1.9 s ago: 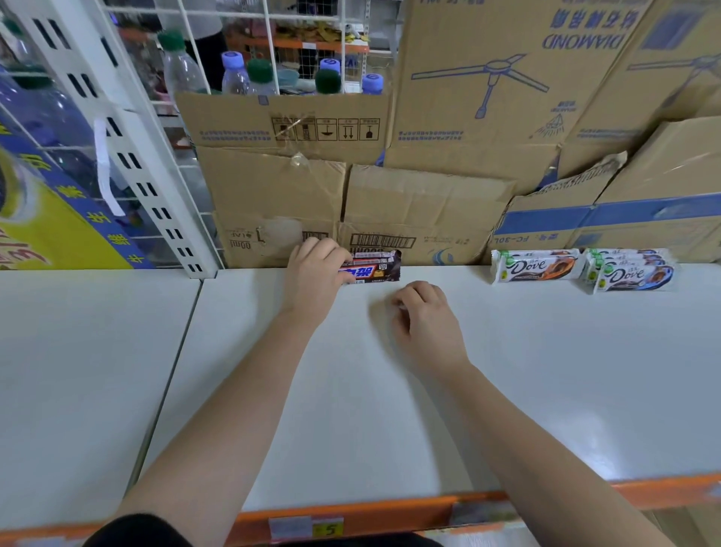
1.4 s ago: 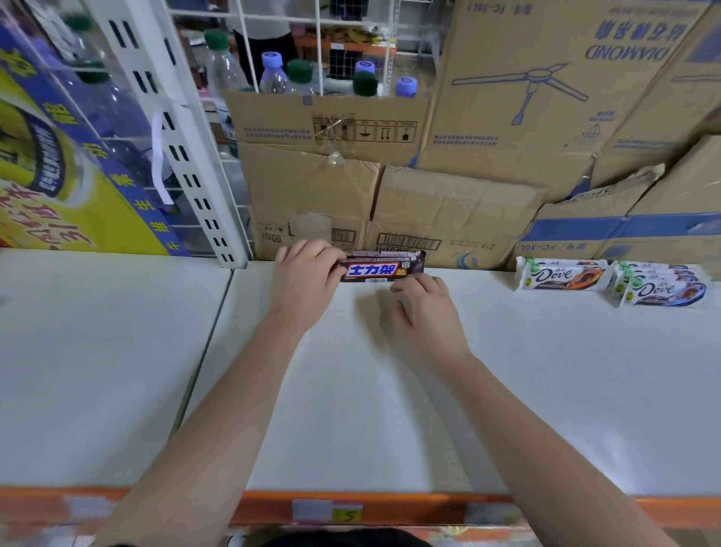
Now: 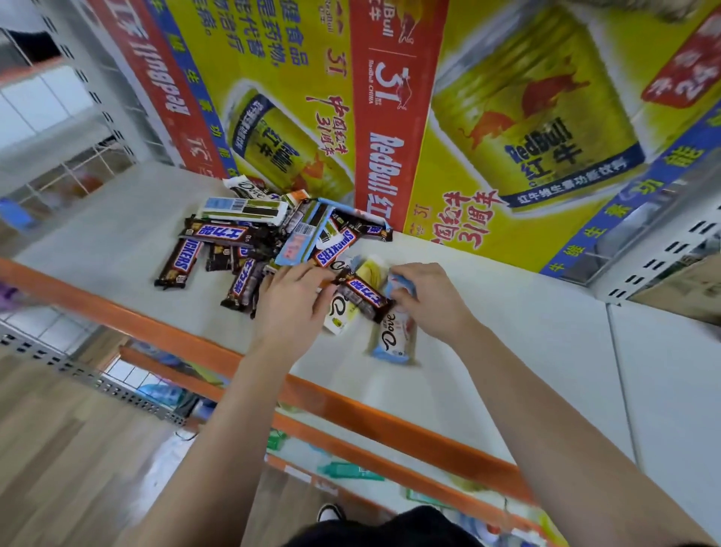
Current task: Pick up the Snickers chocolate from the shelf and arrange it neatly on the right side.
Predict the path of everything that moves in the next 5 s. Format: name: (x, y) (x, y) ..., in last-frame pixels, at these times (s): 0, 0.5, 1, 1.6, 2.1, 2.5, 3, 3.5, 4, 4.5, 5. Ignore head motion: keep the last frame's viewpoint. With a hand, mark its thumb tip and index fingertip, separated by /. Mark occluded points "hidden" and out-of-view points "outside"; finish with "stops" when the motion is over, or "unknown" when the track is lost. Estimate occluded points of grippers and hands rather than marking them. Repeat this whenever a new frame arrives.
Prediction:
light blue and pink Dove bar: (395, 321) (396, 339) (405, 324) (390, 279) (457, 307) (677, 409) outside outside outside outside outside
light blue and pink Dove bar: (304, 235) (304, 235) (304, 235) (305, 228) (381, 242) (607, 342) outside outside outside outside outside
left hand: (326, 287)/(328, 279) (354, 301)/(343, 299) (355, 293)/(359, 285) (317, 255)/(300, 232) (353, 251)/(366, 247) (577, 339)/(582, 330) outside outside outside outside outside
right hand: (394, 292)/(392, 270) (406, 319)/(416, 295) (419, 327)/(425, 317) (395, 282)/(401, 274) (465, 314)/(465, 305) (663, 421)/(681, 406) outside outside outside outside outside

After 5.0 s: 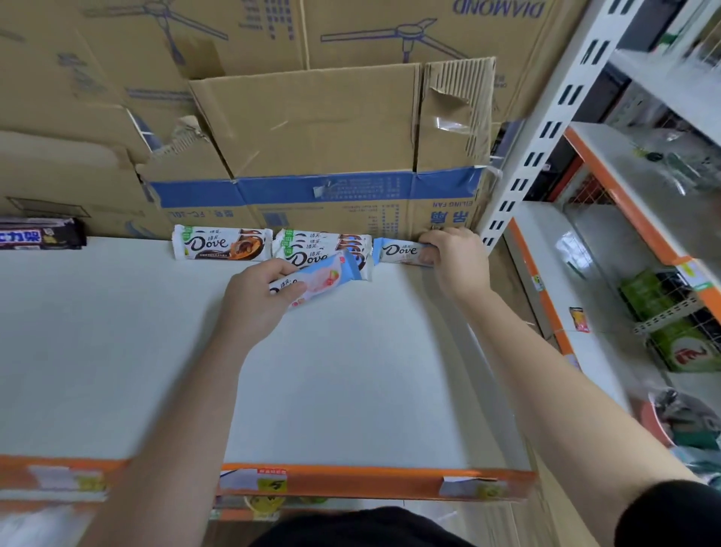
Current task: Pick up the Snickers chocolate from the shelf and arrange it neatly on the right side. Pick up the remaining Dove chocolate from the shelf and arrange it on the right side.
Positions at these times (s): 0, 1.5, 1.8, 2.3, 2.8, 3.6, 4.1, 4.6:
light blue and pink Dove bar: (410, 253) (436, 245) (436, 245) (436, 245) hidden hidden hidden hidden
light blue and pink Dove bar: (315, 279) (422, 260) (424, 260) (422, 258) stops
left hand: (302, 280)/(301, 272) (412, 258)/(412, 244) (416, 260)/(412, 244) (406, 257)/(400, 243) (258, 279)/(255, 272) outside outside outside
right hand: (425, 250)/(424, 249) (444, 312)/(440, 311) (443, 309)/(439, 311) (442, 311)/(440, 312) (329, 289)/(321, 275) outside outside outside

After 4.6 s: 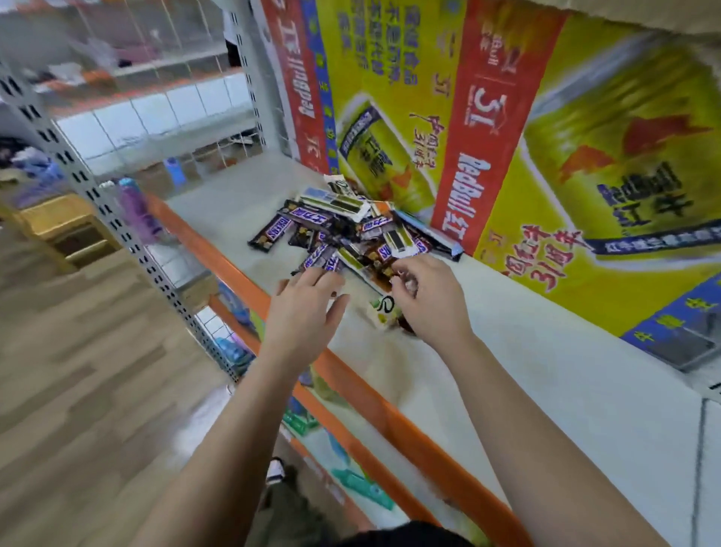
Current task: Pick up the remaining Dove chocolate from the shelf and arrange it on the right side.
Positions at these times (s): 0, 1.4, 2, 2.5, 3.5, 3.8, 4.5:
white Dove bar with blue and brown swirl: (333, 203) (336, 176) (379, 184) (447, 236) outside hidden hidden
white Dove bar with orange swirl: (342, 187) (342, 187) (359, 209) (398, 232) outside outside outside
left hand: (342, 294)/(339, 284) (319, 183)/(326, 182) (352, 195)/(361, 187) (393, 207)/(397, 206) outside outside outside
right hand: (397, 277)/(393, 267) (381, 194)/(378, 199) (413, 214)/(418, 213) (474, 274)/(482, 272) outside outside unknown

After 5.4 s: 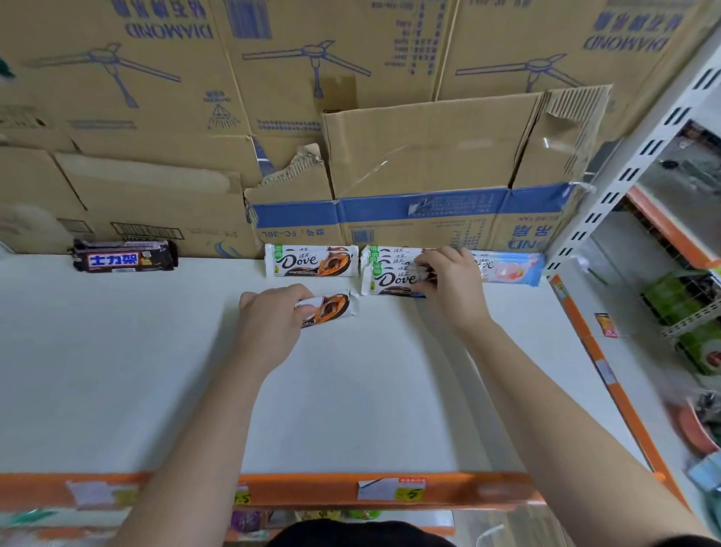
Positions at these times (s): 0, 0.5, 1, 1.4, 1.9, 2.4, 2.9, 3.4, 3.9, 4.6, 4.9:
white Dove bar with orange swirl: (315, 310) (316, 306) (311, 270) stops
left hand: (308, 294)/(311, 292) (311, 300)/(317, 297) (312, 267)/(311, 260) (316, 267)/(316, 261) (314, 257)/(312, 252) (228, 285)/(228, 291) outside outside outside outside outside
right hand: (417, 290)/(417, 270) (410, 286)/(411, 267) (381, 323)/(374, 319) (378, 321)/(374, 318) (379, 323)/(375, 320) (305, 308)/(297, 296) outside outside outside outside outside

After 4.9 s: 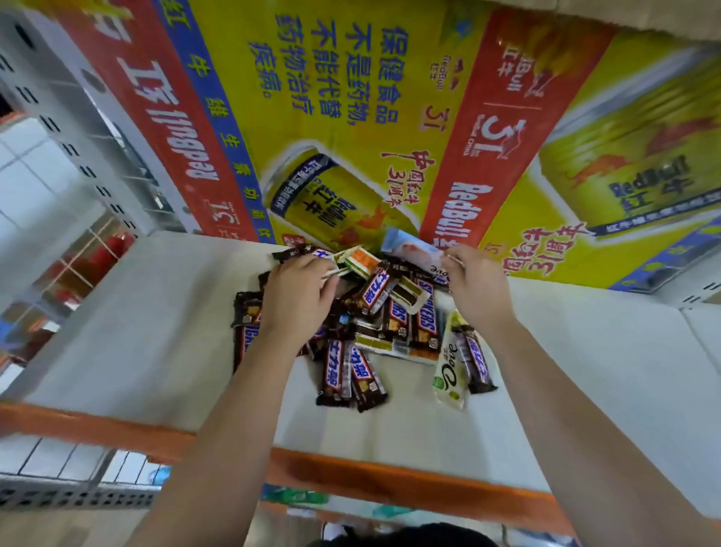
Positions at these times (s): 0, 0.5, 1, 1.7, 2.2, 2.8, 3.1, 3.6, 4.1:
white Dove bar with orange swirl: (329, 268) (328, 261) (351, 233) (606, 318) outside outside outside outside outside
light blue and pink Dove bar: (420, 254) (429, 265) (442, 269) outside outside outside outside outside outside
left hand: (333, 275)/(330, 266) (330, 257)/(329, 251) (332, 237)/(333, 246) (601, 315)/(597, 311) outside outside outside outside outside
right hand: (448, 257)/(444, 257) (457, 268)/(453, 271) (454, 283)/(458, 270) outside outside outside outside outside outside

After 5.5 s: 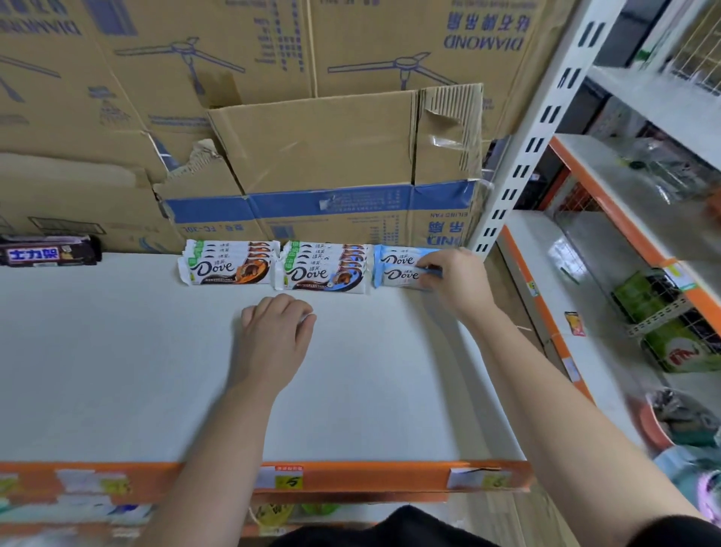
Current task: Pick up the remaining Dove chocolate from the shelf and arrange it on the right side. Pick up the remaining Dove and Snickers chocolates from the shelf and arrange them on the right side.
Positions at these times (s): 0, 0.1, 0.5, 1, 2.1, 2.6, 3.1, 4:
left hand: (307, 316)/(306, 316) (308, 316)/(307, 316) (306, 315)/(305, 315) (279, 305)/(279, 303) outside outside outside outside
right hand: (420, 281)/(418, 267) (421, 278)/(420, 263) (423, 269)/(421, 258) (393, 271)/(381, 258) outside outside outside outside

